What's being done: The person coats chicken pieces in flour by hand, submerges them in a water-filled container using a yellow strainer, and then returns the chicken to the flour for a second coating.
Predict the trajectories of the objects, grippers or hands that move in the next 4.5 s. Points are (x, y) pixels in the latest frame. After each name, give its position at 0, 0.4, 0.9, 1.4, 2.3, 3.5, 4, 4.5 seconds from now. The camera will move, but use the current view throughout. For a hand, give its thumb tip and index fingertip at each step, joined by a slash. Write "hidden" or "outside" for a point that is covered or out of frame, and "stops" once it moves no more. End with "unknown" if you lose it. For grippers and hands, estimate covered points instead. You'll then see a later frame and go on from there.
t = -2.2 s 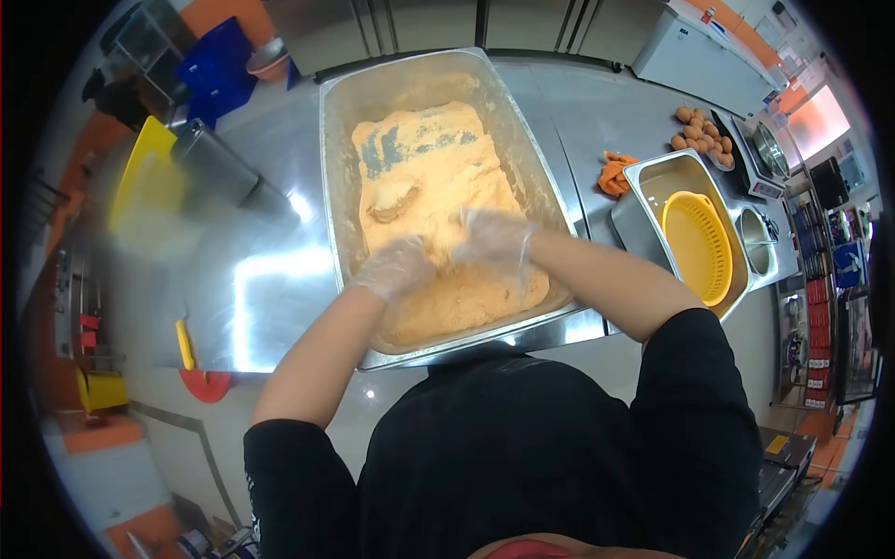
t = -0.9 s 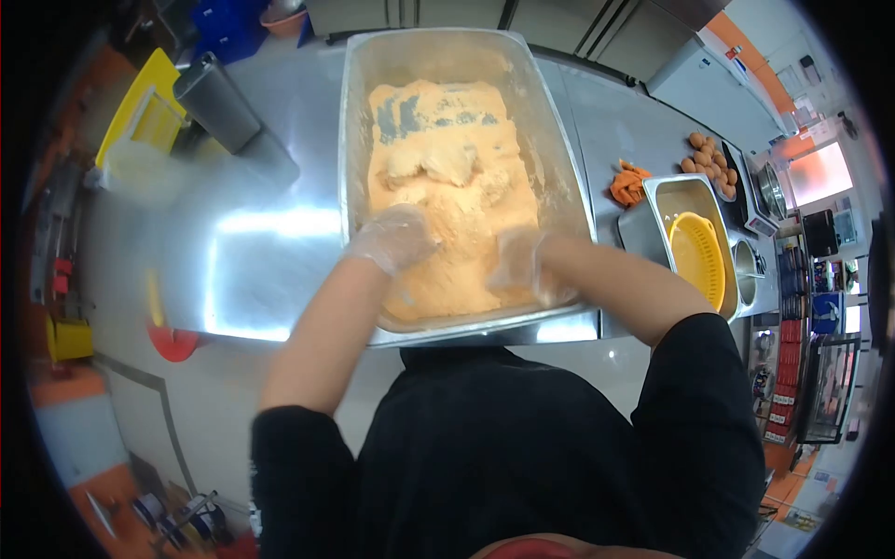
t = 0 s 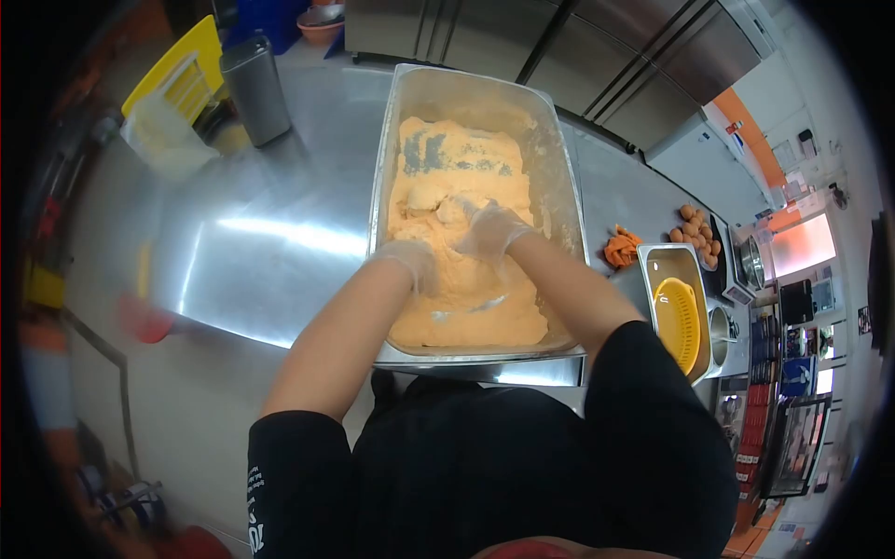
flour-coated chicken pieces: (447, 217) (465, 234) (455, 267) (470, 233) (483, 245) (492, 260) (505, 288) (440, 277)
left hand: (423, 279)/(418, 274) (425, 217)/(422, 214) (435, 196)/(414, 184) (440, 231)/(424, 218) (457, 263)/(445, 259) (463, 264)/(449, 244) (476, 284)/(468, 255) (424, 165)/(422, 163)
right hand: (458, 246)/(464, 202) (453, 211)/(447, 188) (417, 251)/(422, 247) (488, 297)/(467, 284) (516, 281)/(521, 269) (529, 270)/(518, 248) (508, 289)/(502, 267) (427, 242)/(422, 230)

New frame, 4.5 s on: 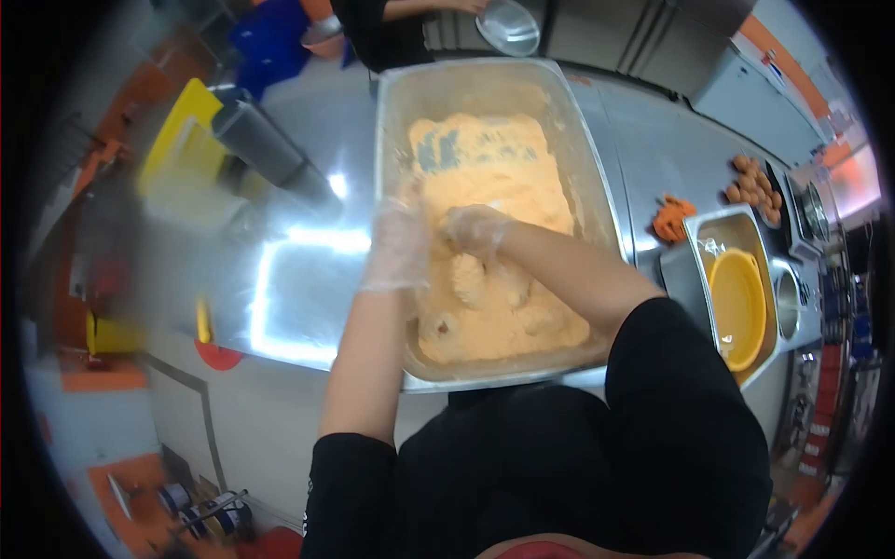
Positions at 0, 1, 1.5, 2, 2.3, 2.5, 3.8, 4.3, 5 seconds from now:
flour-coated chicken pieces: (475, 282) (501, 300) (502, 298) (513, 258) (512, 255) (498, 253) (487, 271) (507, 297) (486, 266)
left hand: (415, 185)/(416, 180) (489, 306)/(483, 280) (482, 336)/(465, 315) (471, 342)/(457, 329) (495, 327)/(485, 317) (474, 276)/(471, 223) (453, 197)/(432, 191) (451, 193)/(428, 190) (456, 191)/(433, 189)
right hand: (456, 250)/(451, 236) (538, 305)/(512, 278) (564, 309)/(537, 277) (576, 314)/(575, 297) (501, 329)/(512, 327) (534, 282)/(530, 251) (446, 248)/(458, 243) (510, 233)/(503, 210) (523, 311)/(525, 306)

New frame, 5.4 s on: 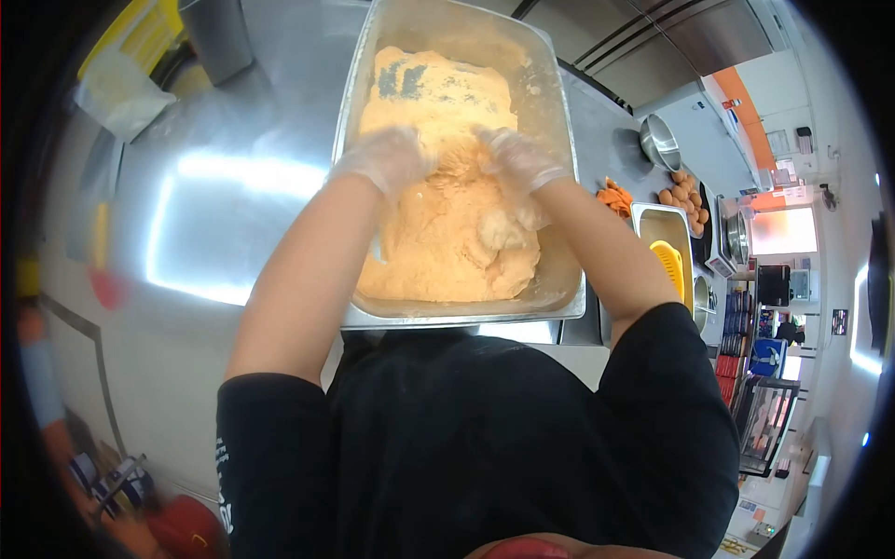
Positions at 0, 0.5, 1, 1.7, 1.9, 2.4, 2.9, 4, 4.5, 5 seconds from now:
flour-coated chicken pieces: (468, 189) (462, 185) (459, 190) (448, 175) (460, 193) (448, 199) (449, 193) (444, 255) (443, 211) (469, 194)
left hand: (438, 170)/(411, 136) (455, 206)/(443, 194) (445, 284)/(434, 266) (446, 210)/(408, 183) (442, 206)/(420, 188) (437, 247)/(430, 234) (443, 231)/(429, 196) (425, 95)/(385, 100) (434, 95)/(393, 121) (446, 203)/(428, 166)
right hand: (479, 179)/(480, 142) (483, 222)/(474, 177) (456, 281)/(455, 278) (466, 221)/(471, 207) (495, 219)/(489, 199) (460, 248)/(459, 243) (481, 225)/(471, 212) (369, 239)/(367, 230) (424, 268)/(400, 256) (489, 279)/(460, 271)

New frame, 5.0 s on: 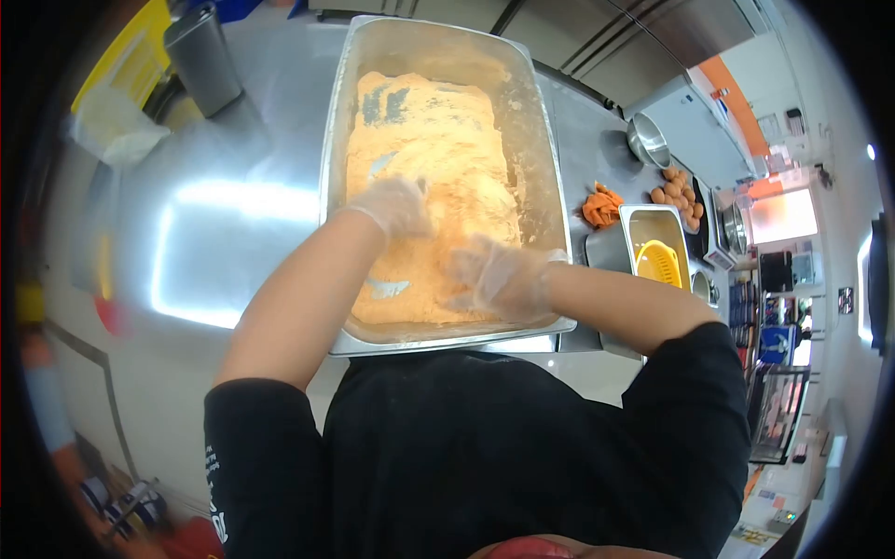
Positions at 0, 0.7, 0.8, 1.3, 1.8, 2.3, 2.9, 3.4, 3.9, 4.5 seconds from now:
flour-coated chicken pieces: (454, 212) (455, 224) (456, 214) (470, 181) (464, 202) (463, 196) (439, 243) (445, 256) (434, 250) (424, 231)
left hand: (432, 223)/(414, 188) (444, 320)/(420, 316) (449, 311)/(429, 308) (456, 214)/(447, 199) (461, 292)/(414, 273) (428, 206)/(415, 181) (421, 244)/(401, 208) (433, 257)/(406, 250) (413, 314)/(398, 296) (403, 321)/(393, 308)
right hand: (479, 293)/(451, 288) (494, 311)/(491, 303) (478, 310)/(474, 300) (473, 198)/(475, 182) (477, 291)/(490, 277) (475, 142)/(488, 128) (463, 179)/(460, 176) (472, 290)/(479, 295) (438, 321)/(443, 312) (464, 324)/(469, 311)

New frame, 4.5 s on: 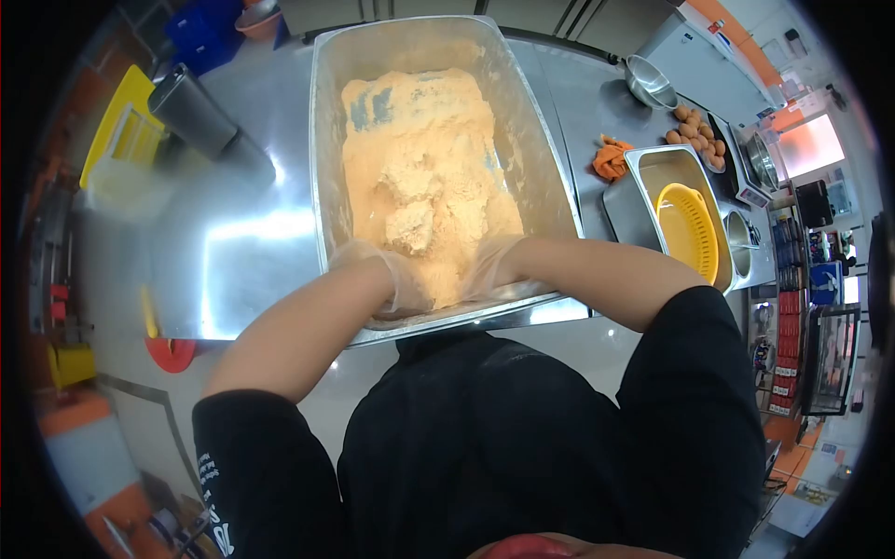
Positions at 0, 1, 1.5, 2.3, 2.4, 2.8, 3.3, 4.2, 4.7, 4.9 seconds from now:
flour-coated chicken pieces: (417, 217) (451, 249) (427, 255) (433, 257) (426, 270) (418, 242) (430, 221) (451, 204) (439, 214) (442, 214)
left hand: (414, 307)/(408, 297) (390, 215)/(385, 201) (370, 201)/(370, 200) (362, 199)/(360, 185) (362, 188)/(360, 175) (370, 164)/(368, 150) (381, 202)/(380, 191) (429, 216)/(416, 207) (435, 277)/(422, 266) (434, 222)/(420, 205)
right hand: (481, 302)/(487, 288) (448, 177)/(472, 178) (471, 175)/(480, 176) (366, 210)/(370, 201) (393, 250)/(398, 230) (365, 291)/(371, 278) (470, 277)/(433, 275) (482, 209)/(480, 206) (436, 295)/(449, 284) (452, 249)/(474, 235)

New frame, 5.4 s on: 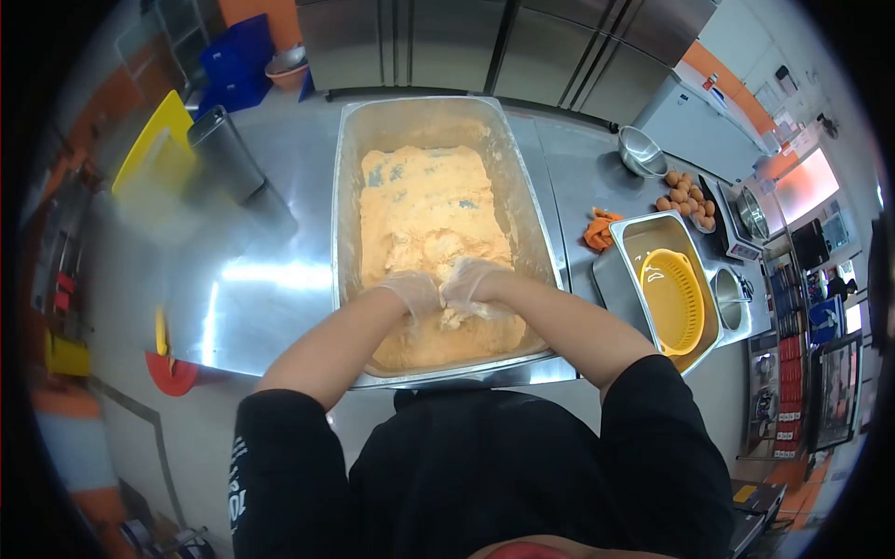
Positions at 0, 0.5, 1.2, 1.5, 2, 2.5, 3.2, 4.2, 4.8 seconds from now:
flour-coated chicken pieces: (450, 286) (430, 312) (444, 313) (444, 308) (414, 292) (424, 274) (433, 266) (434, 309) (430, 313)
left hand: (441, 309)/(430, 299) (417, 294)/(416, 282) (387, 264)/(387, 262) (418, 359)/(408, 334) (390, 351)/(387, 350) (409, 351)/(401, 351) (420, 284)/(417, 264) (404, 249)/(391, 241) (376, 199)/(370, 199)
right hand: (442, 294)/(459, 296) (447, 287)/(435, 275) (441, 278)/(456, 274) (471, 312)/(456, 294) (476, 336)/(498, 320) (451, 323)/(476, 327) (453, 304)/(444, 273) (449, 268)/(457, 267) (401, 290)/(408, 273)

